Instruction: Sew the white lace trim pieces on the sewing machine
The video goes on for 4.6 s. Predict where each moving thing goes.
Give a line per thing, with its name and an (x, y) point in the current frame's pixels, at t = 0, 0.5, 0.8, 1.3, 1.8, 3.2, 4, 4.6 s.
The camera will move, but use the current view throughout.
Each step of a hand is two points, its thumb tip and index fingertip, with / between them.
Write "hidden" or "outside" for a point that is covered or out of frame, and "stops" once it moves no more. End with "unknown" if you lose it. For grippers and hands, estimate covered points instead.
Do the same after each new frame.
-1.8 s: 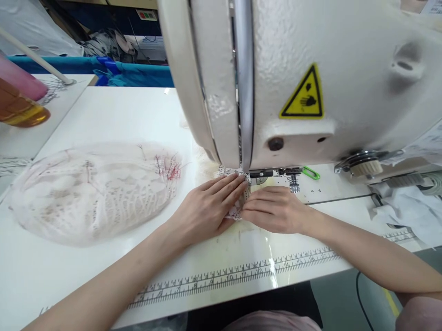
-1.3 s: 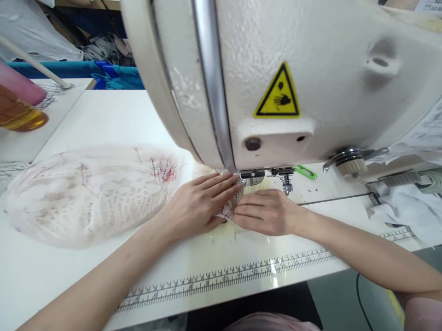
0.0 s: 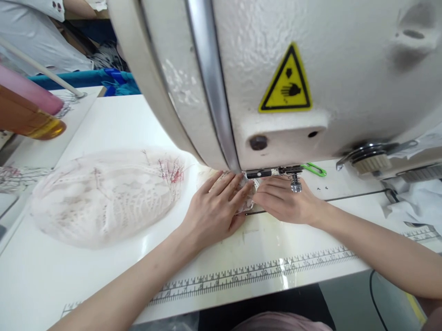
white lace piece: (240, 191) (241, 189) (238, 185) (236, 182) (235, 180) (232, 174) (226, 176) (227, 171)
left hand: (243, 206)/(253, 184) (246, 206)/(256, 191) (244, 205)/(250, 194) (238, 195)/(243, 190) (236, 193)/(242, 184) (238, 195)/(248, 182) (240, 194)/(246, 179) (239, 194)/(246, 176)
right hand: (270, 188)/(264, 198) (261, 190)/(266, 194) (261, 196)/(255, 200) (256, 196)/(249, 201) (259, 191)/(249, 194) (258, 180)/(258, 173) (256, 195)/(250, 184) (255, 192)/(251, 178)

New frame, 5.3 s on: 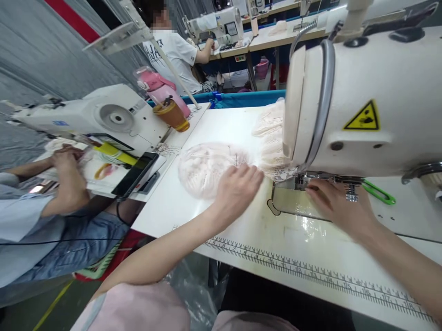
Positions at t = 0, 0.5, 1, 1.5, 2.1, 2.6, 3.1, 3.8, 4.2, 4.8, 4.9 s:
white lace piece: (209, 169) (190, 166) (276, 222) (288, 216) (286, 208) (286, 207) (287, 205) (288, 198) stops
left hand: (256, 179)/(259, 175) (179, 156)/(175, 156) (273, 192)/(272, 197) (296, 205)/(306, 193) (291, 195)/(303, 182) (291, 195)/(305, 185) (292, 194)/(305, 184) (271, 216)/(278, 214) (294, 204)/(294, 207) (293, 204)/(296, 205) (293, 206)/(299, 204)

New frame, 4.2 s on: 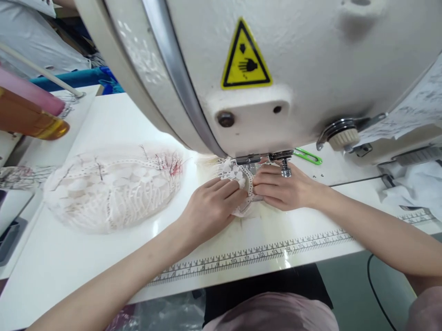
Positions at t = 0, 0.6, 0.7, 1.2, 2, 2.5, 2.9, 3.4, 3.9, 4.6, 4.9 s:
white lace piece: (239, 187) (238, 189) (239, 188) (238, 187) (235, 185) (232, 183) (234, 182) (236, 180) (236, 177) (233, 176) (234, 174)
left hand: (242, 197)/(244, 200) (241, 198)/(245, 197) (242, 199)/(247, 195) (239, 198)/(250, 190) (230, 198)/(240, 194) (227, 191)/(238, 182) (234, 192)/(243, 175) (241, 195)/(248, 177) (242, 189)/(249, 172) (228, 189)/(240, 178) (230, 190)/(243, 176)
right hand: (261, 191)/(256, 193) (256, 193)/(253, 196) (255, 193)/(252, 196) (258, 185)/(253, 188) (251, 193)/(245, 195) (250, 188)/(241, 192) (254, 183)/(246, 183) (262, 175)/(252, 179) (256, 170)/(254, 174) (252, 182)/(241, 186) (251, 185)/(241, 190)

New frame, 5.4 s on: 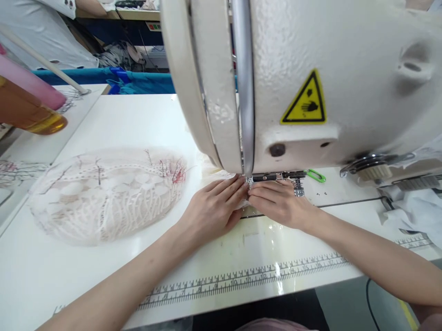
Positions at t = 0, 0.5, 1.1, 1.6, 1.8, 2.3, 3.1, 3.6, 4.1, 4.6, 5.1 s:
white lace piece: (240, 189) (242, 189) (243, 190) (241, 186) (241, 184) (240, 182) (240, 183) (239, 181) (239, 180) (240, 179) (236, 178)
left hand: (239, 203)/(249, 187) (245, 204)/(251, 186) (249, 203)/(257, 190) (240, 201)/(247, 194) (240, 200)/(243, 194) (240, 200)/(250, 188) (244, 198)/(251, 186) (244, 198)/(249, 184) (245, 197)/(251, 183) (243, 199)/(254, 187) (243, 197)/(247, 185)
right hand: (258, 198)/(249, 203) (267, 191)/(259, 196) (267, 187)/(258, 190) (266, 192)/(252, 196) (256, 199)/(245, 202) (258, 195)/(248, 202) (264, 192)/(250, 198) (267, 190)/(253, 189) (264, 188)/(250, 183) (262, 193)/(252, 187) (255, 201)/(250, 187)

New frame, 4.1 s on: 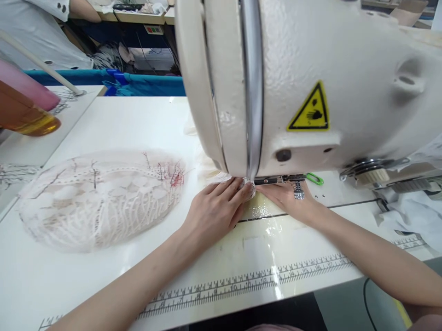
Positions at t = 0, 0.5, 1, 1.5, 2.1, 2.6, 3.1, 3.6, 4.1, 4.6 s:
white lace piece: (239, 183) (240, 182) (236, 181) (232, 179) (225, 177) (230, 175) (233, 177) hidden hidden hidden
white lace piece: (100, 200) (100, 200) (100, 200) (100, 200) (100, 200) (100, 200) (174, 215) (256, 245) (251, 231) (244, 223)
left hand: (245, 200)/(251, 186) (243, 202)/(254, 189) (243, 200)/(247, 188) (244, 197)/(246, 184) (245, 198)/(245, 183) (219, 163)/(223, 153) (207, 228)/(222, 211) (257, 242)/(260, 218) (247, 214)/(256, 193) (244, 203)/(253, 184)
right hand: (264, 190)/(250, 185) (262, 196)/(252, 190) (255, 204)/(250, 190) (253, 204)/(249, 185) (264, 189)/(260, 186) (266, 192)/(265, 186) (267, 192)/(263, 186) (270, 199)/(257, 206) (269, 193)/(261, 197) (266, 191)/(257, 189)

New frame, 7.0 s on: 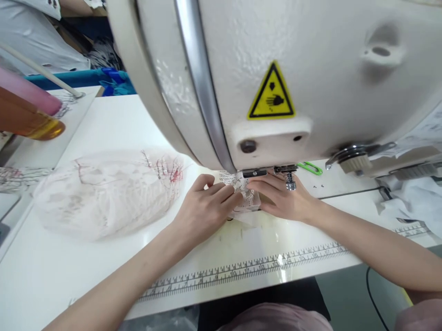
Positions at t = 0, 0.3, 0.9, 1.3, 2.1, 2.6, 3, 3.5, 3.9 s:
white lace piece: (242, 196) (240, 194) (241, 194) (241, 193) (242, 190) (237, 190) (235, 189) (236, 188) (237, 186)
left hand: (227, 192)/(236, 198) (232, 195)/(245, 190) (227, 200)/(249, 183) (227, 199)/(248, 181) (238, 198)/(251, 184) (227, 198)/(247, 186) (228, 197)/(243, 182) (236, 199)/(242, 182) (238, 199)/(241, 181)
right hand: (262, 190)/(253, 187) (261, 191)/(253, 198) (260, 192)/(249, 199) (258, 188)/(251, 194) (261, 190)/(255, 191) (253, 194)/(244, 198) (254, 192)/(245, 197) (258, 191)/(250, 197) (261, 188)/(251, 193)

